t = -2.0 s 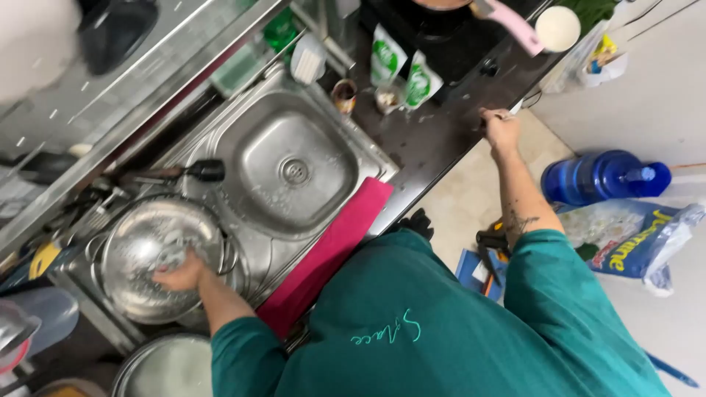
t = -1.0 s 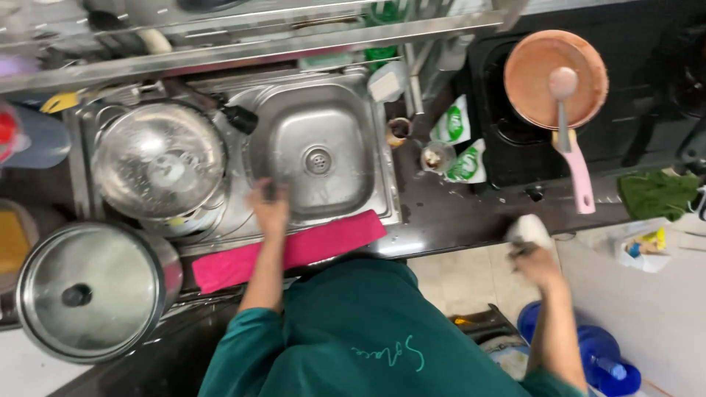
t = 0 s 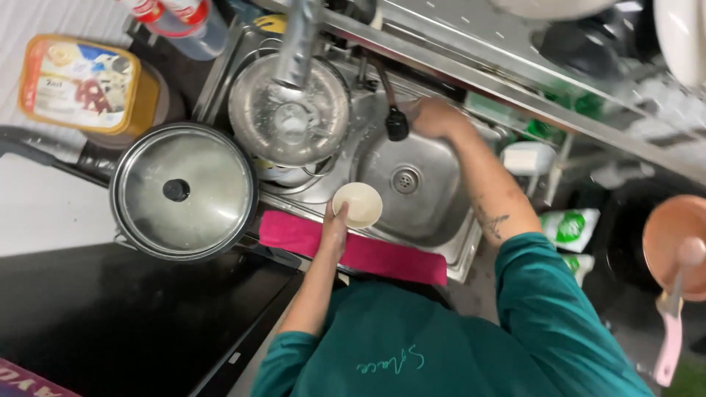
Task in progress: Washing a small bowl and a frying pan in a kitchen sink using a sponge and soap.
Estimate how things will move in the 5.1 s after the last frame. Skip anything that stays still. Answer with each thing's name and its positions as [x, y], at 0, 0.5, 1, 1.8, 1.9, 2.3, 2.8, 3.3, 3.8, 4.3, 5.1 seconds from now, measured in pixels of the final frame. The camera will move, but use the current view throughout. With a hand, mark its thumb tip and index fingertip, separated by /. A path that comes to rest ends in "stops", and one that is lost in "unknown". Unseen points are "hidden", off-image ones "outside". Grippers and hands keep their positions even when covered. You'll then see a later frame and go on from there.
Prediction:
small white bowl with blue pattern: [357, 205] [363, 180] [396, 150] [412, 139] [414, 139] [418, 165] [403, 177] [401, 207] [382, 204] [366, 197] [406, 218]
thin gray-green sponge: hidden hidden hidden hidden hidden hidden hidden [402, 206] hidden hidden [424, 194]
left hand: [345, 201]/[337, 193] [348, 181]/[346, 176] [374, 148]/[376, 147] [384, 136]/[384, 133] [388, 136]/[388, 133] [409, 157]/[403, 152] [390, 168]/[388, 163] [390, 192]/[394, 189] [370, 191]/[369, 186] [365, 189]/[365, 179] [387, 193]/[391, 186]
right hand: [402, 122]/[401, 117] [376, 77]/[378, 87] [396, 76]/[402, 69] [394, 76]/[396, 69] [408, 67]/[407, 63] [499, 80]/[505, 68] [493, 93]/[491, 93] [398, 197]/[399, 210] [367, 110]/[375, 87] [383, 82]/[384, 86] [394, 226]/[398, 208]

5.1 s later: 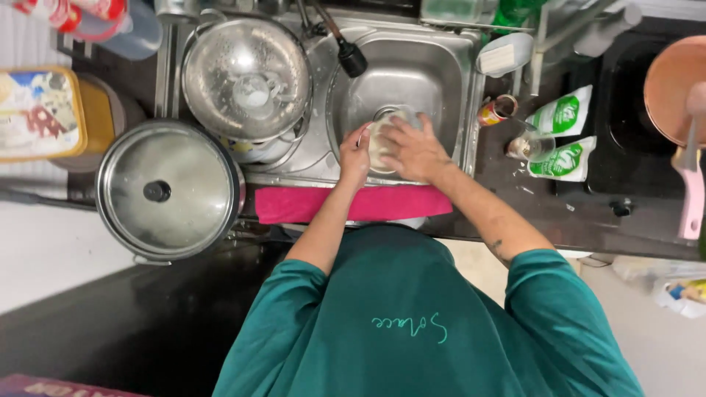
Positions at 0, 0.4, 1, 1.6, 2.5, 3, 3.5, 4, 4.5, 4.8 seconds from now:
small white bowl with blue pattern: [386, 143] [394, 117] [402, 126] [392, 105] [407, 112] [416, 123] [426, 119] [405, 117] [417, 115] [396, 103]
thin gray-green sponge: [404, 119] [397, 139] hidden hidden hidden hidden hidden [407, 93] [427, 87] [414, 111]
left hand: [366, 130]/[369, 122] [380, 109]/[380, 97] [386, 105]/[394, 95] [382, 82]/[396, 85] [390, 89]/[403, 88] [391, 95]/[417, 99] [406, 95]/[417, 98] [414, 122]/[413, 109] [415, 123]/[413, 111] [381, 103]/[387, 103]
right hand: [381, 161]/[382, 142] [379, 162]/[383, 145] [395, 108]/[393, 112] [379, 134]/[390, 123] [383, 131]/[396, 123] [422, 122]/[414, 117] [464, 90]/[427, 90] [403, 117]/[396, 92] [435, 86]/[412, 76] [421, 115]/[422, 83]

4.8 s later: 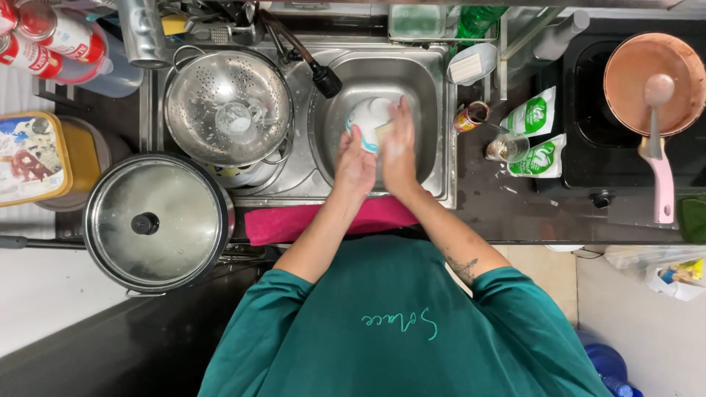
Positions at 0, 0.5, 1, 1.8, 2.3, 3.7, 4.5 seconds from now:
small white bowl with blue pattern: [370, 124] [384, 133] [371, 130] [371, 154] [366, 149] [354, 150] [273, 128]
thin gray-green sponge: [385, 131] [409, 98] [402, 127] [392, 132] [373, 173] [383, 142] [403, 172]
left hand: [355, 125]/[361, 125] [366, 135]/[372, 140] [353, 125]/[358, 129] [356, 135]/[350, 120] [357, 124]/[369, 124] [334, 126]/[354, 129] [275, 132]/[267, 124]
right hand: [392, 135]/[390, 104] [396, 90]/[399, 90] [392, 124]/[395, 129] [376, 123]/[381, 136] [353, 175]/[361, 169] [355, 146]/[363, 137] [392, 172]/[401, 178]

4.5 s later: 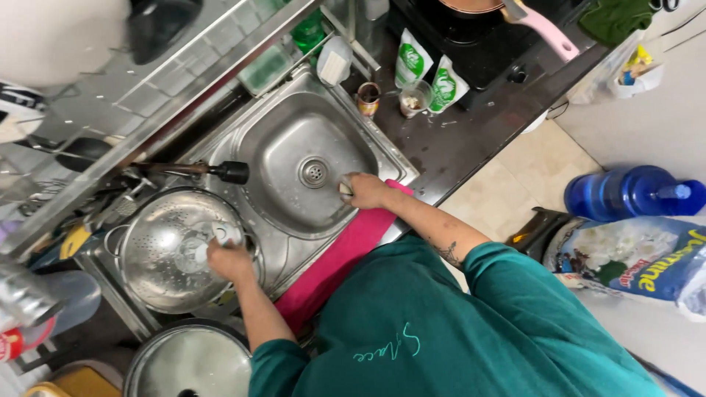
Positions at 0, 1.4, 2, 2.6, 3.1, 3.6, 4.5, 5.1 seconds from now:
small white bowl with blue pattern: [226, 236] [213, 229] stops
copper pan with pink handle: [474, 4] outside outside [470, 45] [336, 163] [295, 170] [301, 157] [377, 147]
metal spoon: [511, 7] outside outside [496, 63] [360, 169] [318, 175] [324, 160] [400, 153]
thin gray-green sponge: [346, 189] [318, 219] [309, 226] [298, 222] [280, 262] [275, 279] [281, 261] [302, 232]
left hand: [228, 240]/[217, 240] [297, 224]/[297, 209] [291, 232]/[290, 217] [278, 222]/[279, 209] [261, 257]/[261, 252] [257, 277]/[254, 271] [263, 258]/[260, 254] [286, 226]/[284, 221]
right hand: [337, 197]/[349, 193] [528, 30]/[539, 24] [556, 30]/[569, 22] [541, 122]/[559, 111] [406, 204]/[415, 194] [356, 197]/[363, 189] [377, 192]/[381, 179] [448, 196]/[462, 187]

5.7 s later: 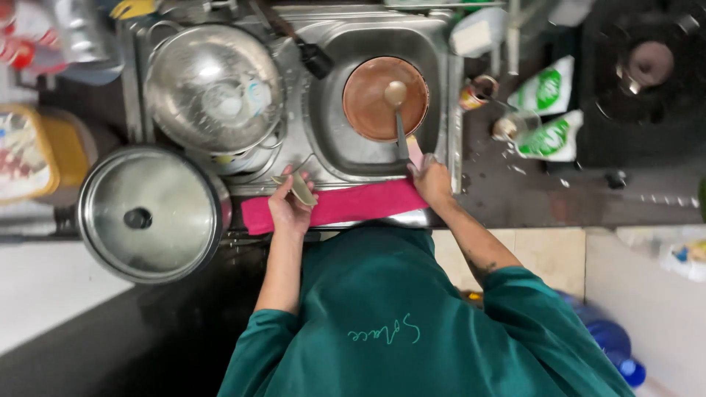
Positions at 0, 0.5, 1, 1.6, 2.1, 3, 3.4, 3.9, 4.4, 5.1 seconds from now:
copper pan with pink handle: [385, 99] [358, 82] stops
metal spoon: [398, 114] [365, 86] [361, 85] [364, 89] [370, 90] [378, 87] [368, 65] [357, 74] [348, 95] [374, 62]
thin gray-green sponge: [300, 190] [282, 199] [287, 197] [297, 199] [299, 198] [297, 204] [294, 204] [290, 205] [293, 207] [285, 205]
left hand: [291, 175]/[289, 168] [274, 188]/[271, 181] [278, 186]/[274, 180] [293, 189]/[289, 181] [294, 188]/[290, 181] [289, 195]/[286, 187] [286, 196]/[283, 187] [282, 198]/[280, 187] [285, 199]/[281, 190] [276, 197]/[277, 187]
right hand: [410, 166]/[425, 165] [385, 137]/[396, 133] [378, 119]/[393, 124] [371, 107]/[370, 109] [379, 96]/[380, 102] [383, 94]/[391, 98] [374, 87]/[379, 88] [365, 75]/[364, 65] [355, 117]/[358, 111] [403, 73]/[389, 62]

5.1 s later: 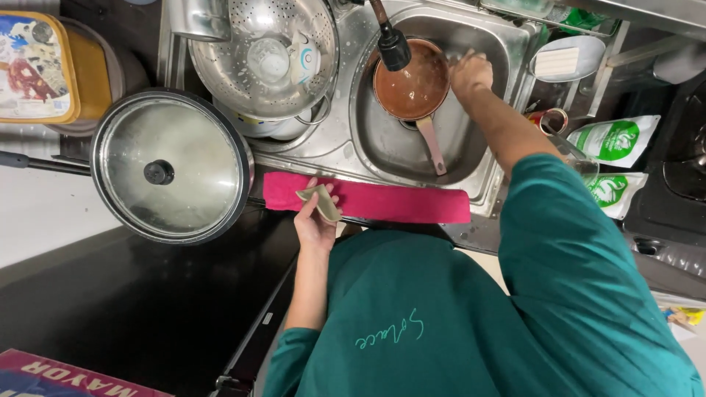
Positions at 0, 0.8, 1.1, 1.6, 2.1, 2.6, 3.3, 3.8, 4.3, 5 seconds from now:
metal spoon: [443, 64] [440, 83] [402, 101] [434, 85] [441, 88] [448, 91] [392, 76] [413, 56] [425, 74] [447, 104]
thin gray-green sponge: [322, 202] [324, 205] [328, 206] [326, 203] [325, 202] [326, 201] [322, 211] [326, 207] [326, 203] [357, 160]
left hand: [316, 193]/[316, 180] [319, 197]/[317, 183] [322, 196]/[320, 184] [321, 194]/[317, 181] [320, 192]/[317, 179] [322, 192]/[319, 177] [315, 201]/[312, 190] [320, 198]/[317, 185] [321, 194]/[318, 183] [364, 158]/[362, 140]
right hand: [471, 85]/[459, 68] [462, 103]/[459, 87] [423, 109]/[422, 112] [450, 88]/[452, 82] [403, 110]/[406, 103] [454, 101]/[464, 89] [412, 73]/[413, 76] [418, 71]/[419, 74] [450, 71]/[454, 76] [451, 129]/[446, 107]

